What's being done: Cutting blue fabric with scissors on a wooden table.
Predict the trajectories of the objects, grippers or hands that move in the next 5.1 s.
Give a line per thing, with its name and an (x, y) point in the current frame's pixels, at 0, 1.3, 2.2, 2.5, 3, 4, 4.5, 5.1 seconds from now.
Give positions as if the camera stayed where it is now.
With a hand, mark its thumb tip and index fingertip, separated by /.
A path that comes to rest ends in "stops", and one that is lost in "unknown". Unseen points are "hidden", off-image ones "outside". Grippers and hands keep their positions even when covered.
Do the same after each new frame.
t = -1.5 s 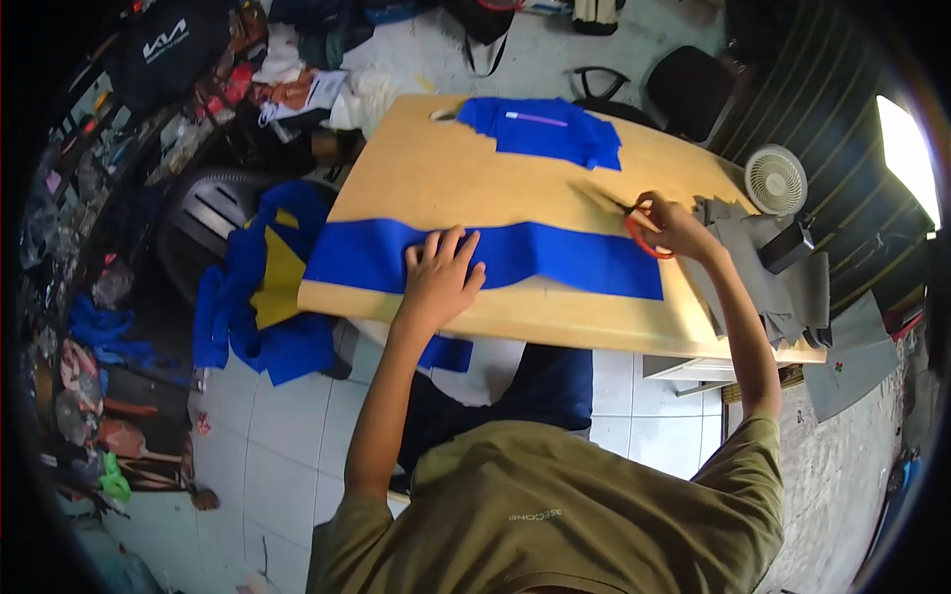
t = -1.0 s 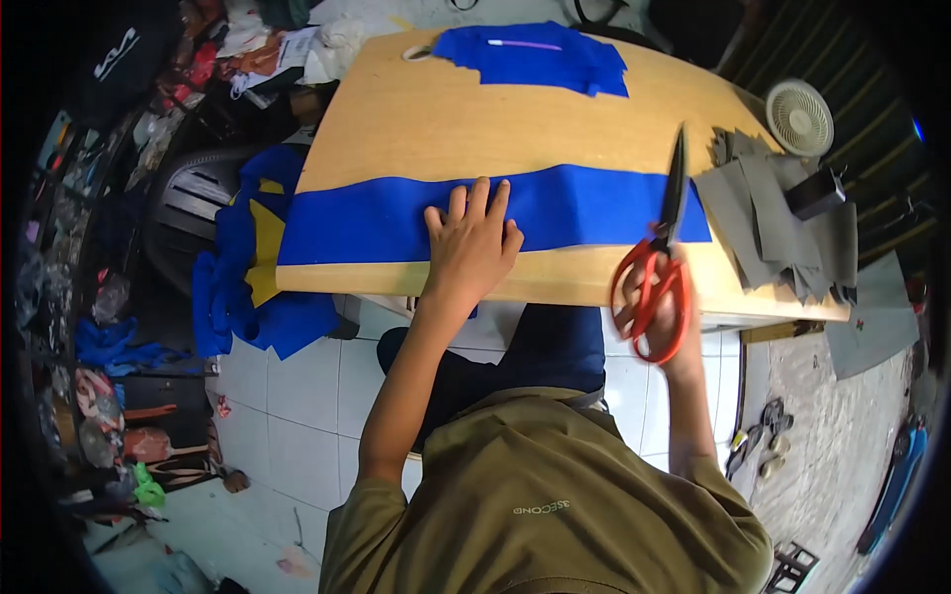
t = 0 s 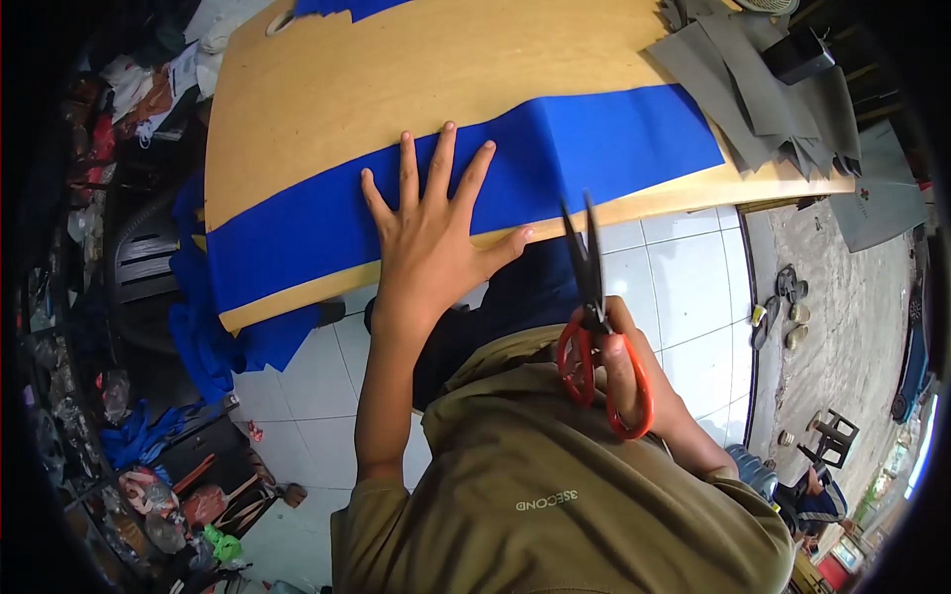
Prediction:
red-handled scissors: (596, 319) (574, 298) (593, 325) (583, 308) (574, 302) (566, 263) (583, 300) (567, 288)
long blue fabric strip: (461, 175) (432, 179) (426, 177) (432, 173) (431, 177) (416, 190) (404, 192) (409, 187)
left hand: (521, 232)/(486, 143) (517, 220)/(511, 203) (516, 214)/(507, 219) (508, 209)/(503, 207) (503, 207)/(503, 203) (518, 234)/(517, 230) (517, 222)/(512, 218) (502, 212)/(502, 208)
right hand: (598, 348)/(579, 318) (555, 305)/(573, 302) (579, 332)/(586, 323) (580, 315)/(579, 310) (567, 303)/(579, 287) (553, 263)/(571, 249) (579, 301)/(586, 291) (575, 294)/(571, 276)

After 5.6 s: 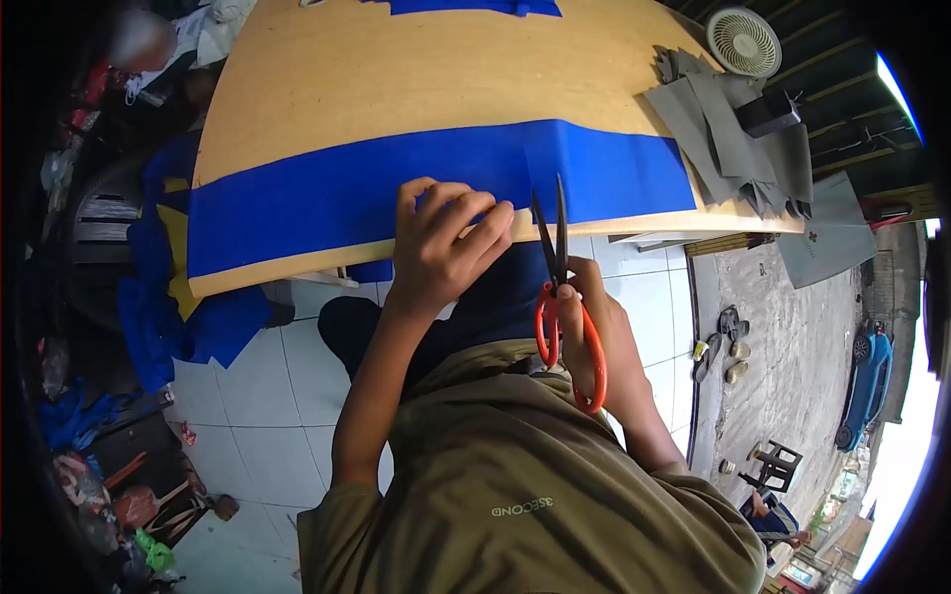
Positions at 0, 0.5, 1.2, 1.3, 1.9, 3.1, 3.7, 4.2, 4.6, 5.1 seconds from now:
red-handled scissors: (560, 291) (548, 228) (548, 224) (547, 224) (558, 232) (547, 224) (561, 229) stops
long blue fabric strip: (428, 169) (426, 173) (419, 177) (417, 178) (412, 176) (400, 188) (382, 197) (363, 202) (360, 203) (350, 206)
left hand: (496, 210)/(504, 206) (507, 229)/(511, 220) (512, 232)/(516, 223) (510, 229)/(513, 219) (509, 221)/(511, 213) (511, 231)/(518, 223) (520, 233)/(525, 235) (522, 234)/(528, 236) (523, 238)/(527, 240) (527, 241)/(533, 240)
right hand: (562, 286)/(565, 270) (541, 221)/(554, 226) (539, 218)/(553, 224) (538, 220)/(551, 225) (554, 229)/(561, 236) (536, 217)/(544, 214) (550, 228)/(563, 236) (555, 233)/(565, 240) (559, 242)/(562, 224) (558, 247)/(563, 224)

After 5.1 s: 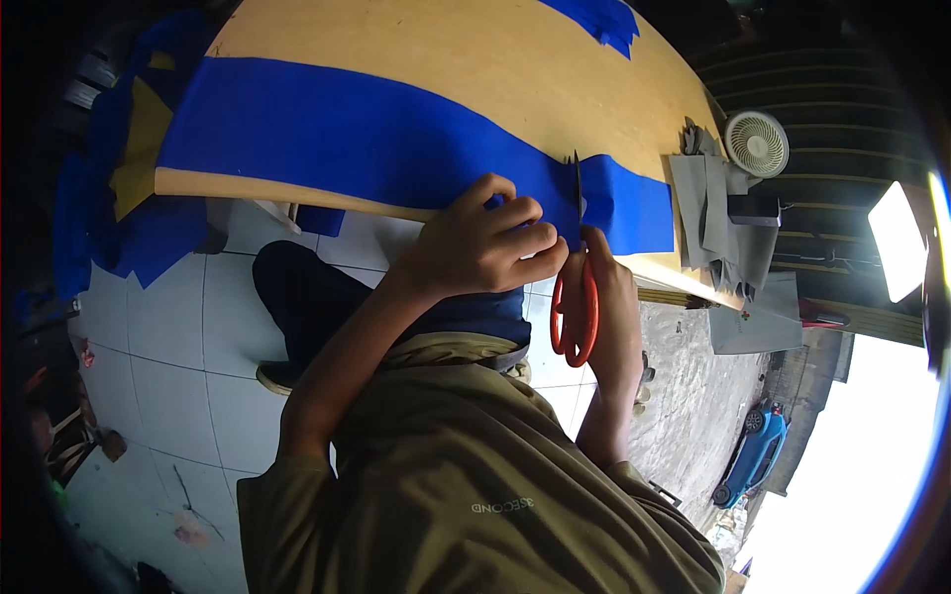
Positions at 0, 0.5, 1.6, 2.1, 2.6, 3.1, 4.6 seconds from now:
red-handled scissors: (580, 249) (579, 251) (707, 304) (602, 249) (594, 188) (601, 101) (706, 255)
long blue fabric strip: (398, 146) (384, 138) (408, 114) (408, 114) (408, 114) (392, 98) (477, 77)
short blue fabric piece: hidden (623, 206) (623, 206) (623, 206) (635, 203) (555, 104) (663, 215)
left hand: (541, 247)/(552, 248) (539, 238)/(549, 238) (509, 194)/(523, 183) (505, 194)/(526, 180) (499, 197)/(522, 179) (539, 220)/(562, 201) (565, 148)/(567, 112)
right hand: (566, 261)/(575, 242) (579, 246)/(573, 241) (722, 342)/(705, 307) (580, 264)/(638, 224) (568, 218)/(636, 168) (585, 125)/(645, 77) (685, 249)/(739, 230)

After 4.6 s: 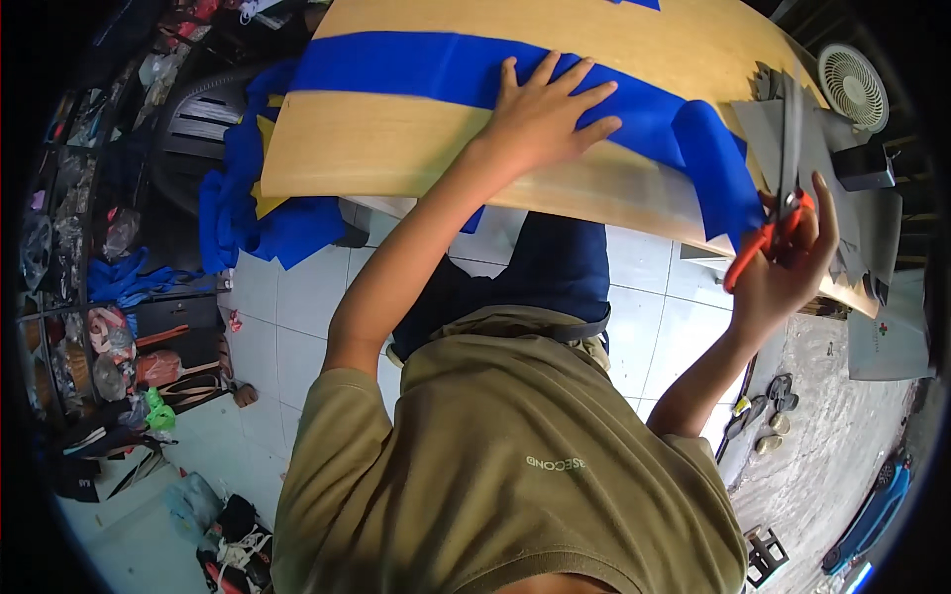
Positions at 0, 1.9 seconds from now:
red-handled scissors: (782, 217) (606, 65)
long blue fabric strip: (490, 74) (454, 94)
short blue fabric piece: (719, 171) (534, 95)
left hand: (606, 119)/(605, 83) (522, 72)/(524, 75)
right hand: (755, 213)/(815, 176) (615, 87)/(612, 41)

